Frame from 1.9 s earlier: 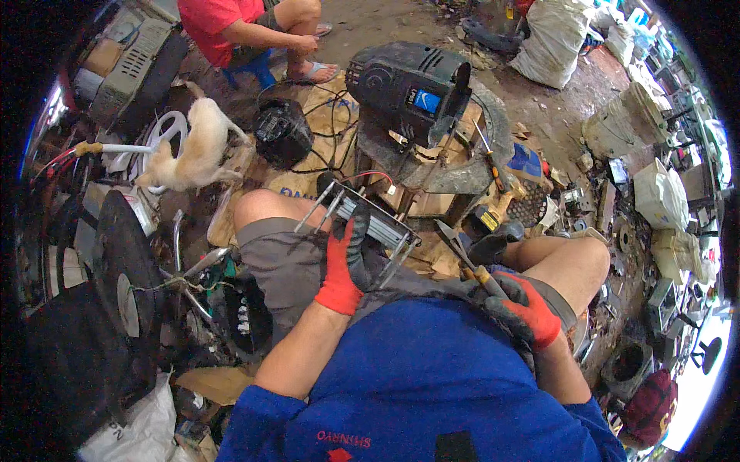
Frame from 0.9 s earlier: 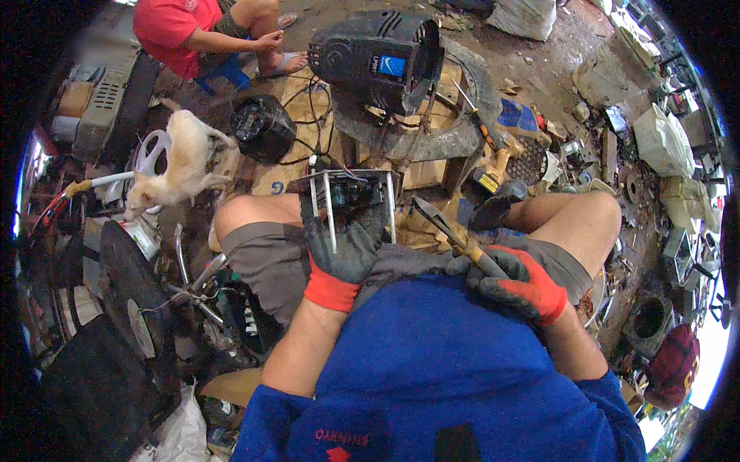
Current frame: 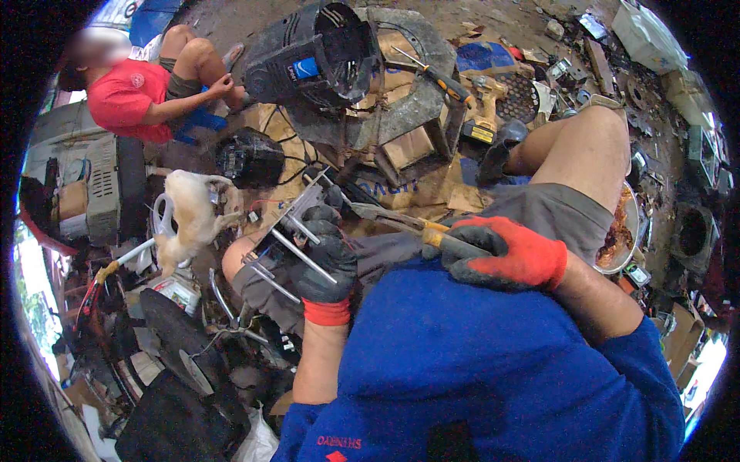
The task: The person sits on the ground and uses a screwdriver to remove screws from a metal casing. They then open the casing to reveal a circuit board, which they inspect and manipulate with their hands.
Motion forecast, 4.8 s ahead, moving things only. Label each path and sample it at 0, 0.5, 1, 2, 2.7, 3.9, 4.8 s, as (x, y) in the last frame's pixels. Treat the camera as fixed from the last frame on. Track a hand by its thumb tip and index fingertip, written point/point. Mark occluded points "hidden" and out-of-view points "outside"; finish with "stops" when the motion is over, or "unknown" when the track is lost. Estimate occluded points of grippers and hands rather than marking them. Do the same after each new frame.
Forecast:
octagonal metal plate assembly: (295, 225) (293, 219) (298, 216) (302, 227) (326, 245) (350, 211) (341, 219)
yellow-handled snips: (414, 226) (418, 223) (408, 220) (432, 217) (362, 162) (423, 154) (423, 103)
left hand: (284, 234)/(314, 200) (286, 235)/(335, 192) (310, 244)/(334, 213) (265, 229)/(296, 180) (295, 213)/(329, 179) (354, 213)/(324, 195) (330, 215)/(324, 200)
right hand: (466, 272)/(446, 233) (467, 274)/(443, 234) (464, 282)/(444, 240) (492, 255)/(476, 221) (425, 258)/(406, 199) (462, 168)/(450, 166) (432, 139)/(438, 118)

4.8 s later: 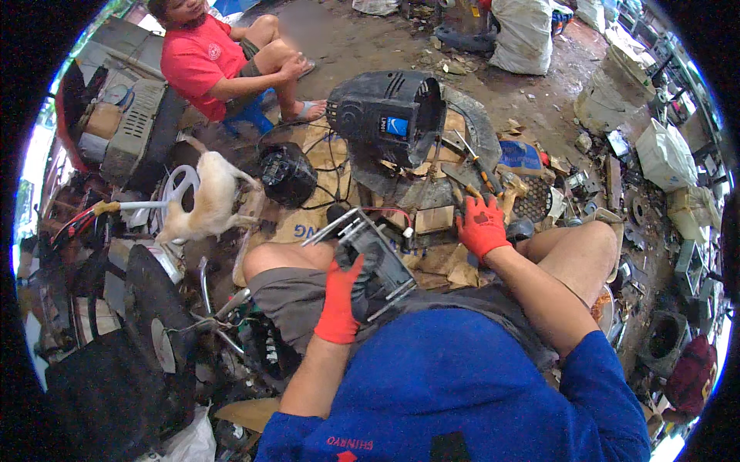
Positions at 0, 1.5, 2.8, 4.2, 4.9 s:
octagonal metal plate assembly: (372, 261) (366, 255) (348, 252) (359, 276) (372, 294)
black and orange screwdriver: (476, 165) (515, 157) (462, 276) (456, 311) (466, 325)
left hand: (365, 255)/(362, 241) (343, 251)/(365, 232) (334, 241)/(354, 234) (333, 269)/(352, 252) (347, 279)/(368, 268)
right hand: (458, 218)/(468, 202) (536, 187)/(526, 179) (497, 304)/(486, 274) (500, 336)/(485, 302) (496, 338)/(481, 321)

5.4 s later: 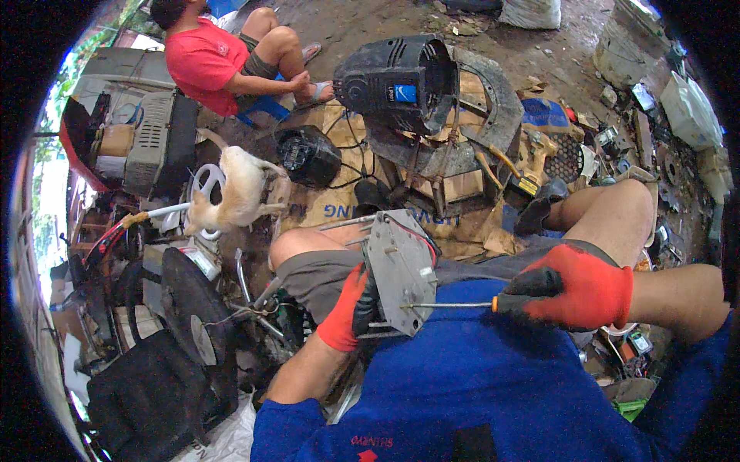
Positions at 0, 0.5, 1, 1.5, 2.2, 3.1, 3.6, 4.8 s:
octagonal metal plate assembly: (400, 271) (398, 276) (395, 269) (404, 260) (404, 244) (419, 243) (424, 249) (413, 250)
black and orange screwdriver: (495, 305) (492, 308) (484, 283) (485, 266) (468, 243) (491, 247) (492, 240) (486, 249)
left hand: (368, 261)/(394, 249) (372, 262)/(401, 252) (358, 253)/(395, 236) (372, 253)/(404, 230) (384, 237)/(405, 220) (395, 238)/(416, 223) (400, 241)/(419, 222) (392, 240)/(419, 222)
right hand: (524, 320)/(509, 301) (523, 325)/(503, 302) (532, 262)/(511, 236) (545, 238)/(531, 222) (528, 234)/(507, 209) (537, 250)/(522, 217) (535, 220)/(523, 192) (541, 245)/(524, 211)

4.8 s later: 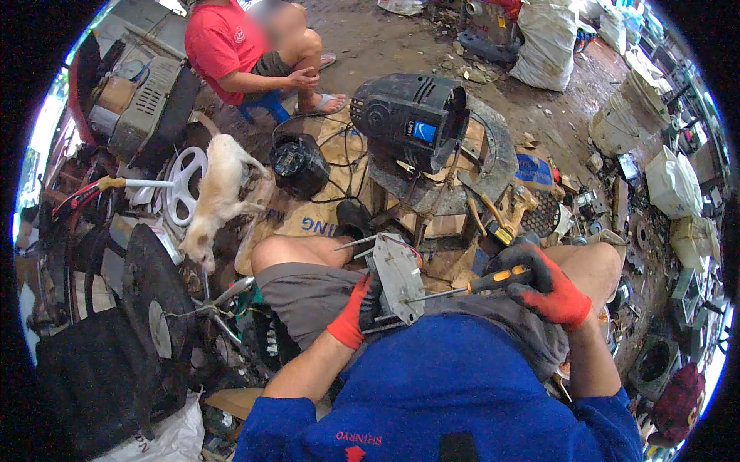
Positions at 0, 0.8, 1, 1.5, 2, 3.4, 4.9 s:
black and orange screwdriver: (469, 288) (470, 282) (471, 282) (471, 280) (470, 283) (471, 277) (447, 283)
right hand: (520, 291)/(509, 259) (519, 278)/(508, 250) (513, 281)/(505, 250) (504, 274)/(499, 252) (508, 287)/(495, 256) (519, 266)/(505, 246) (460, 291)/(456, 277)

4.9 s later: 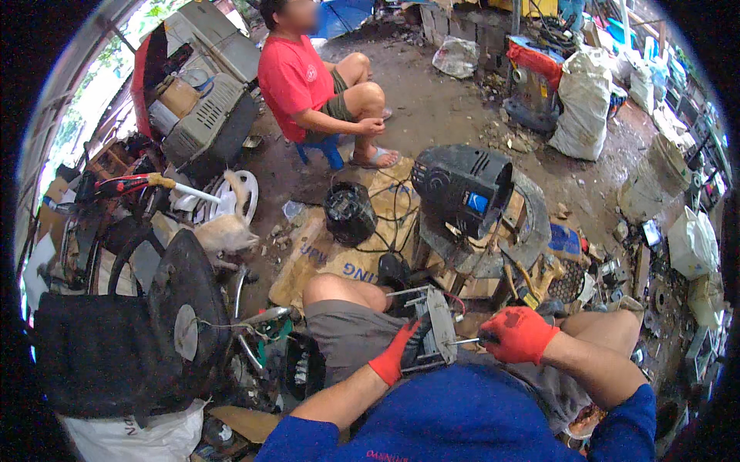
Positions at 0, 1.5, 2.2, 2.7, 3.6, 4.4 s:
octagonal metal plate assembly: (437, 327) (430, 325) hidden hidden (407, 347) (430, 334)
black and orange screwdriver: (478, 340) (478, 335) (508, 345) (500, 369) (510, 365) (510, 355)
left hand: (424, 319)/(441, 313) (410, 311)/(441, 305) unknown
right hand: (488, 347)/(486, 335) (477, 343)/(464, 318) (525, 376)/(518, 338) (522, 398)/(515, 367) (530, 385)/(522, 362) (537, 367)/(524, 351)

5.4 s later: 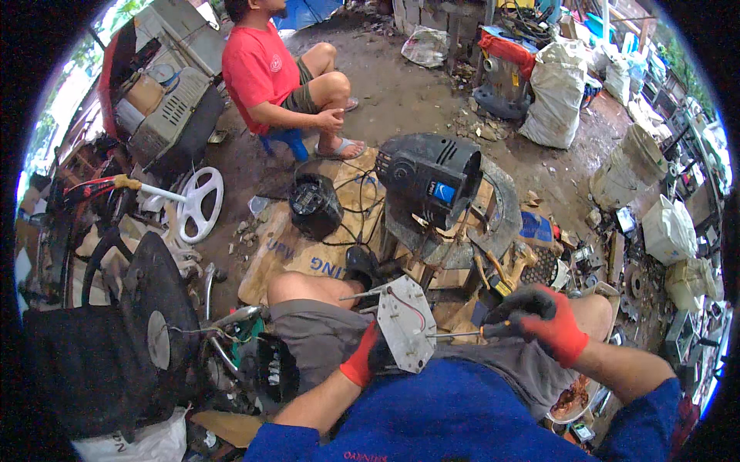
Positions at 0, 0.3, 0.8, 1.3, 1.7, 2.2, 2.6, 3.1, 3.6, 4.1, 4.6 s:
black and orange screwdriver: (482, 331) (475, 325) (479, 331) (481, 329) (480, 331) (479, 325) (479, 328) (478, 329) (480, 330) (475, 331) (459, 331)
right hand: (518, 328)/(511, 302) (523, 309)/(519, 296) (524, 335)/(516, 310) (529, 334)/(519, 311) (527, 337)/(520, 303) (521, 328)/(516, 301) (522, 332)/(514, 299) (519, 330)/(515, 297) (512, 337)/(503, 305) (491, 339)/(480, 315) (475, 340)/(471, 326)

